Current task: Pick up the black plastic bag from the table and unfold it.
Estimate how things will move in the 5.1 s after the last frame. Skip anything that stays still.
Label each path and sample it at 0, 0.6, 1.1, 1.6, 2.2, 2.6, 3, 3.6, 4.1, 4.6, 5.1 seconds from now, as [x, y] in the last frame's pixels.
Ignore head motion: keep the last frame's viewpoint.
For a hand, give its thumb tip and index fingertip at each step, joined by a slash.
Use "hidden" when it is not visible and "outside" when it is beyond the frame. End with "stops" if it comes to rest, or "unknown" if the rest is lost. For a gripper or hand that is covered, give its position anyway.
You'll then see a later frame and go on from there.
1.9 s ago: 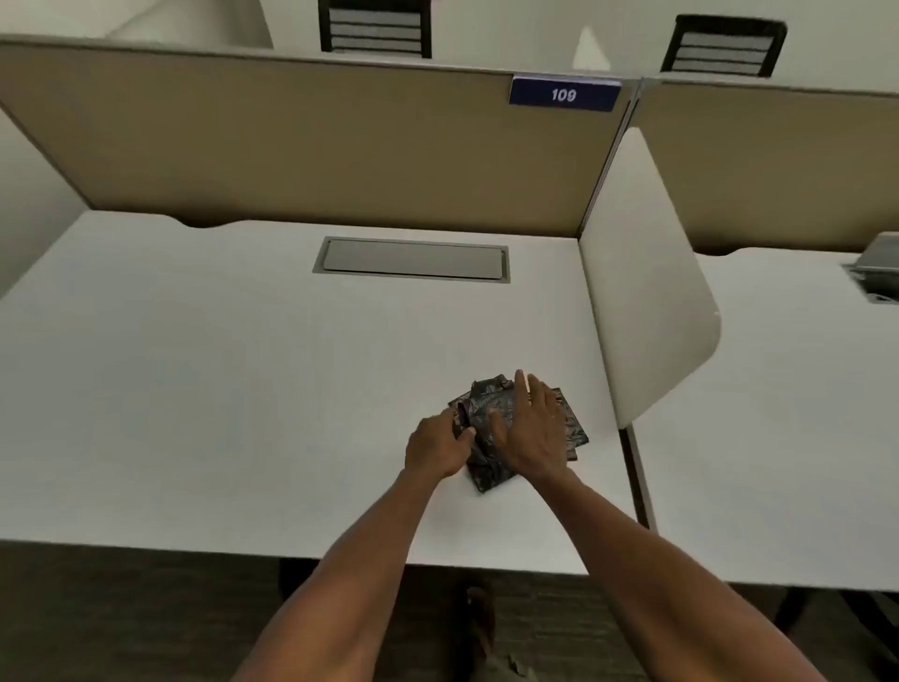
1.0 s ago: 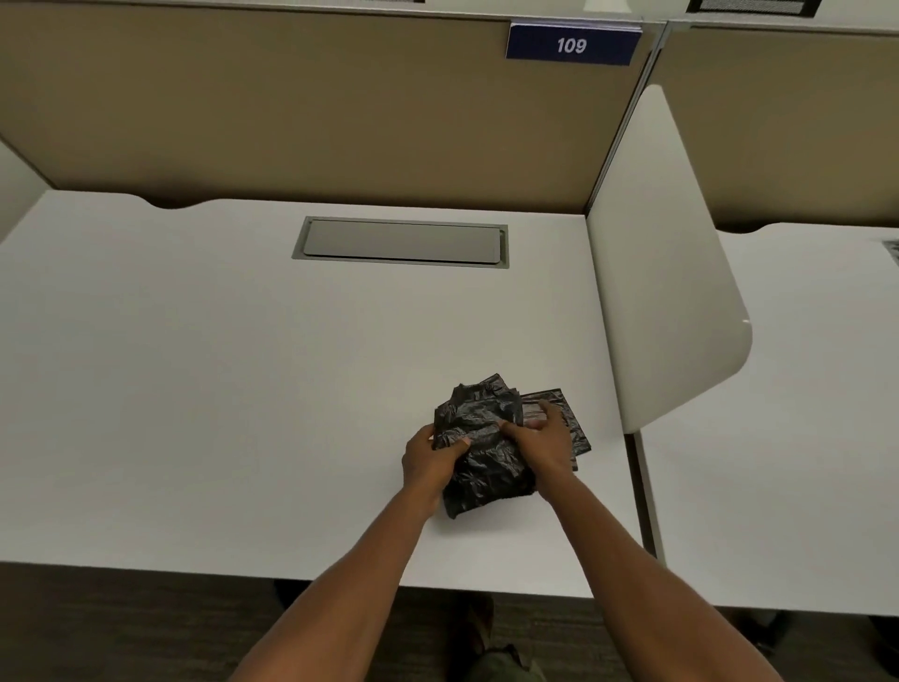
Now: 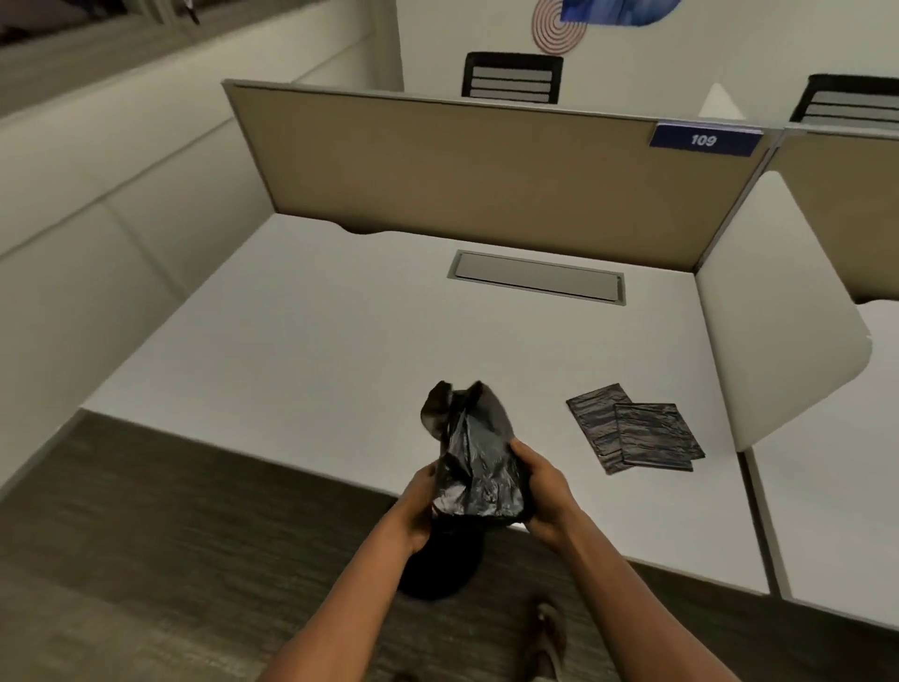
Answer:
black plastic bag: [475, 457] [351, 538] [440, 546] [516, 589] [478, 586] [366, 664] [367, 658] outside outside outside outside
left hand: [454, 466]/[469, 465] [401, 566]/[435, 578] [377, 577]/[445, 583] outside/[357, 667] [281, 678]/[297, 652] [314, 589]/[347, 575] [359, 587]/[373, 562] [370, 633]/[374, 584] [332, 663]/[334, 616] [289, 658]/[295, 650] [279, 619]/[296, 609]
right hand: [506, 444]/[487, 450] [358, 650]/[381, 515] [477, 538]/[457, 552] [587, 561]/[558, 541] [594, 579]/[565, 553] [426, 596]/[404, 585] outside/[389, 665] outside/[410, 671] [433, 651]/[439, 654] [561, 595]/[546, 607] [502, 614]/[498, 615]

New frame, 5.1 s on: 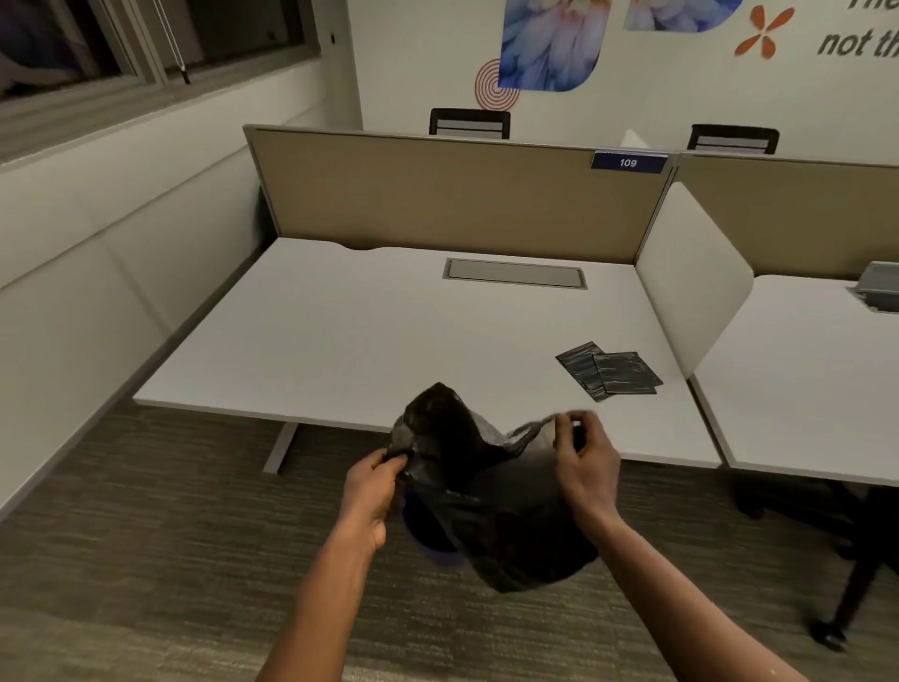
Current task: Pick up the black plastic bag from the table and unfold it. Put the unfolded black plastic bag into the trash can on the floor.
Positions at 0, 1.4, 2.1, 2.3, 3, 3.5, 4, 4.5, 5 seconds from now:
black plastic bag: [494, 495] [414, 569] [440, 535] [454, 524] [435, 504] [431, 539] [430, 493] [441, 522] [448, 504]
left hand: [405, 459]/[416, 450] [414, 496]/[416, 475] [344, 518]/[335, 532] [363, 501]/[370, 488] [388, 496]/[391, 483] [378, 531]/[380, 523] [387, 496]/[389, 491] [387, 507]/[393, 506] [397, 488]/[401, 488]
right hand: [561, 415]/[557, 420] [476, 514]/[456, 498] [475, 466]/[461, 454] [494, 452]/[482, 442] [479, 499]/[470, 473] [470, 509]/[468, 507] [473, 486]/[473, 491] [470, 482]/[470, 486] [478, 465]/[475, 468]

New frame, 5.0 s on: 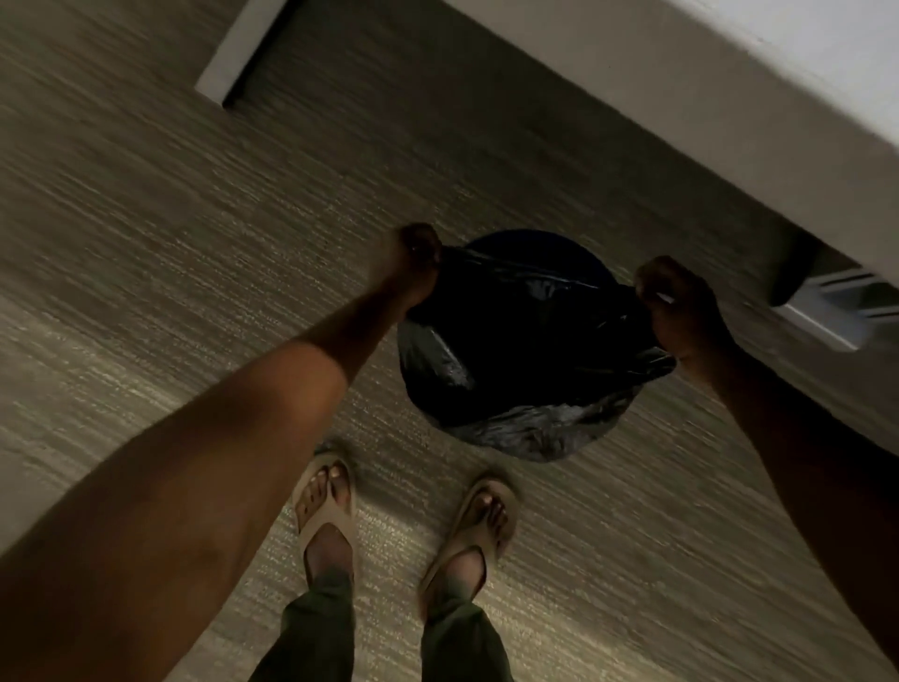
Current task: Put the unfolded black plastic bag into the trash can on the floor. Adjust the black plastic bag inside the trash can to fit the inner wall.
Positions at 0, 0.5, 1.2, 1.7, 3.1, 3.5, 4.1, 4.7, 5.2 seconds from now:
black plastic bag: [527, 352] [536, 329] [531, 330] [535, 328] [521, 341] [526, 341] [520, 329] stops
left hand: [428, 262]/[435, 270] [448, 254]/[463, 229] [393, 258]/[378, 258] [416, 339]/[414, 331] [397, 406]/[413, 398] [412, 354]/[416, 341] [532, 429]/[530, 388] [535, 390]/[515, 371] [497, 356]/[515, 339]
right hand: [640, 297]/[632, 303] [631, 268]/[612, 237] [707, 298]/[719, 308] [606, 369]/[639, 378] [594, 433]/[625, 392] [679, 405]/[687, 395] [607, 307]/[616, 285] [570, 269]/[588, 238] [528, 370]/[525, 343]

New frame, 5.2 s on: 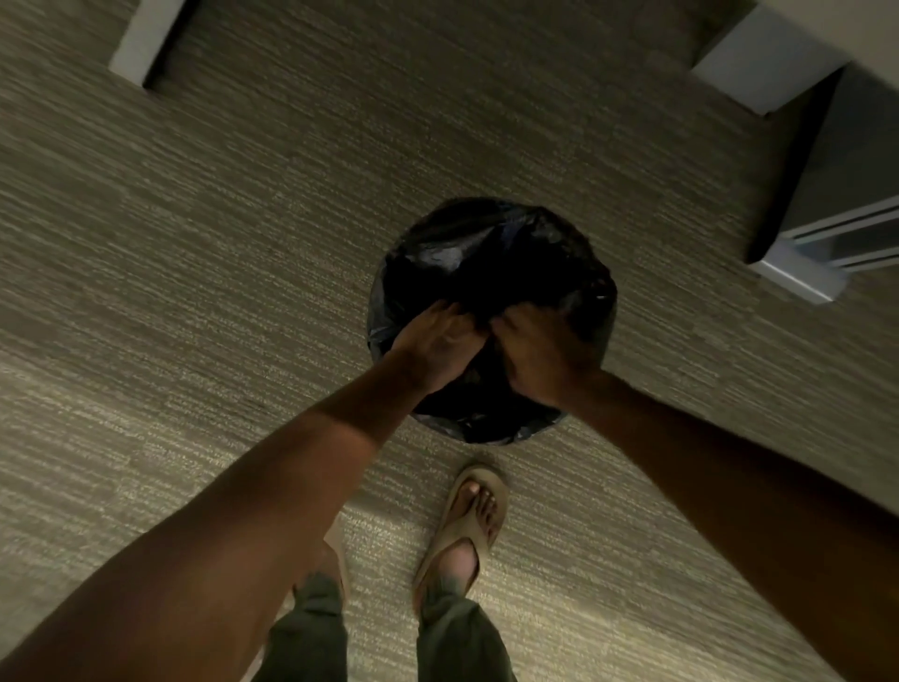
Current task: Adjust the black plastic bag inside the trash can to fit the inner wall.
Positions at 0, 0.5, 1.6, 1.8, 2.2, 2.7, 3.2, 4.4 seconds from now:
black plastic bag: [492, 312] [492, 317] [495, 314] [495, 313] [504, 318] [501, 316] [447, 298] [160, 159]
round blue trash can: [492, 319] [492, 319] [492, 319] [492, 319] [492, 319] [501, 318] [441, 297] [141, 156]
left hand: [466, 339]/[485, 319] [449, 349]/[456, 324] [444, 368]/[447, 333] [460, 370]/[469, 327] [468, 280]/[479, 258] [388, 287]/[372, 256] [314, 288]/[312, 280] [76, 196]/[4, 152]
right hand: [501, 351]/[496, 323] [502, 343]/[510, 331] [496, 357]/[509, 337] [478, 397]/[492, 390] [537, 383]/[554, 352] [608, 366]/[615, 355] [554, 342]/[545, 334] [256, 186]/[315, 133]

